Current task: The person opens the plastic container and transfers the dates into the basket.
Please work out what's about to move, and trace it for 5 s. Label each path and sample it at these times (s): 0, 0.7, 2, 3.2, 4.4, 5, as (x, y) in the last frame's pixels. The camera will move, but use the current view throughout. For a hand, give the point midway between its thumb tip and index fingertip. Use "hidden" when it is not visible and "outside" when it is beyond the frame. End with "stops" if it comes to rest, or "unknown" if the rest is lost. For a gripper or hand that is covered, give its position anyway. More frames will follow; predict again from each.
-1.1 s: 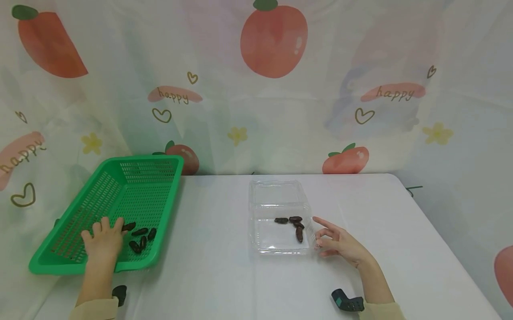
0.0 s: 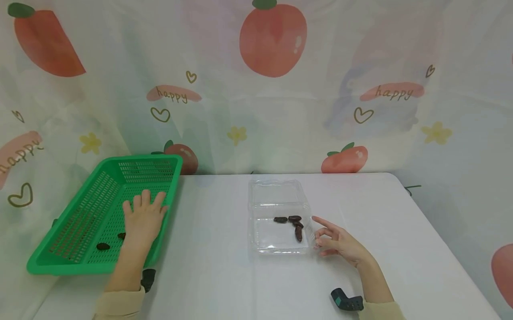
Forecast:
dark brown date: (281, 220) (281, 220) (281, 220) (282, 219) (251, 199) (196, 193)
left hand: (176, 202) (252, 203) (288, 221) (290, 220) (256, 203) (203, 197)

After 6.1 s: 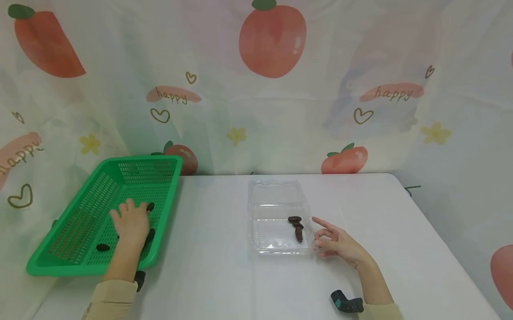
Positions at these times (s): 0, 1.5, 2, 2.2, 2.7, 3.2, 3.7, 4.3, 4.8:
dark brown date: (150, 207) (156, 220) stops
dark brown date: (299, 235) (299, 235) (299, 235) (299, 235) (299, 235) (298, 237) (298, 235) (299, 233) (294, 211)
left hand: (157, 208) (231, 201) (277, 217) (288, 222) (305, 230) (304, 232) (304, 235) (304, 232) (298, 213)

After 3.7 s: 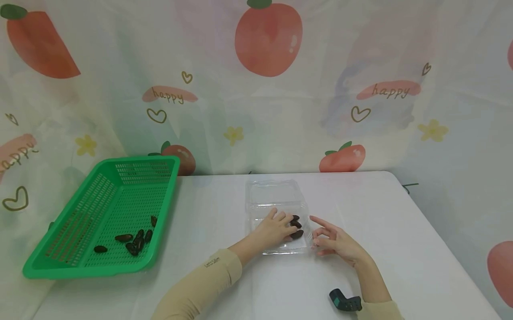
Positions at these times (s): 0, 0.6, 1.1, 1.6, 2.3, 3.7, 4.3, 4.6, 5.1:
dark brown date: (297, 234) (297, 232) (293, 210) (255, 192) (193, 187) (135, 210) (139, 227) stops
left hand: (303, 234) (302, 231) (296, 212) (260, 195) (199, 192) (144, 213) (144, 214) (151, 207) (193, 194)

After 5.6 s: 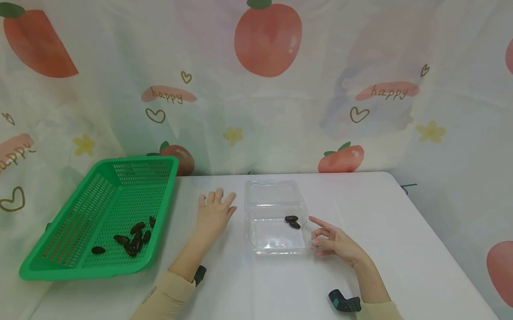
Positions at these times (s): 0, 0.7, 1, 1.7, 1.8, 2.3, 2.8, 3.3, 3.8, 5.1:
dark brown date: (294, 225) (294, 225) (294, 225) (295, 226) (295, 227) (296, 228) (295, 226) (277, 213) (258, 199) (158, 197)
left hand: (244, 202) (292, 220) (300, 223) (303, 225) (303, 226) (304, 226) (303, 225) (295, 218) (264, 201) (166, 202)

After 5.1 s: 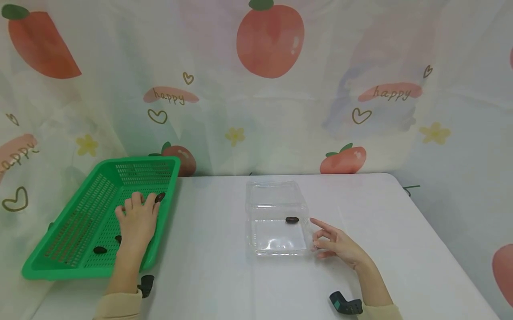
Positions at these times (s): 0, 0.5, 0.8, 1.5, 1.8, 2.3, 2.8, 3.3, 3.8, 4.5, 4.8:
dark brown date: (159, 197) (134, 204) (129, 209) (125, 214) (137, 220) stops
left hand: (167, 203) (143, 207) (136, 211) (132, 215) (132, 214) (162, 200) (216, 195) (261, 204) (290, 216) (301, 222) (301, 222)

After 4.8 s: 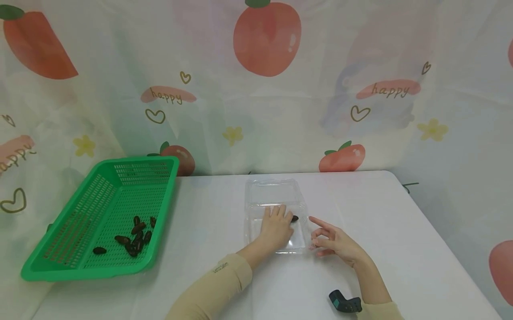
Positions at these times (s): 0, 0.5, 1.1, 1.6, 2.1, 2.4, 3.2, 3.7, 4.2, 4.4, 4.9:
dark brown date: (294, 219) (295, 220) (296, 221) (295, 219) (284, 212) (270, 207) (214, 201) (160, 201) (125, 211) (114, 214) (105, 222)
left hand: (301, 221) (302, 223) (302, 221) (303, 219) (290, 213) (276, 208) (220, 203) (168, 204) (134, 214) (123, 217) (114, 224)

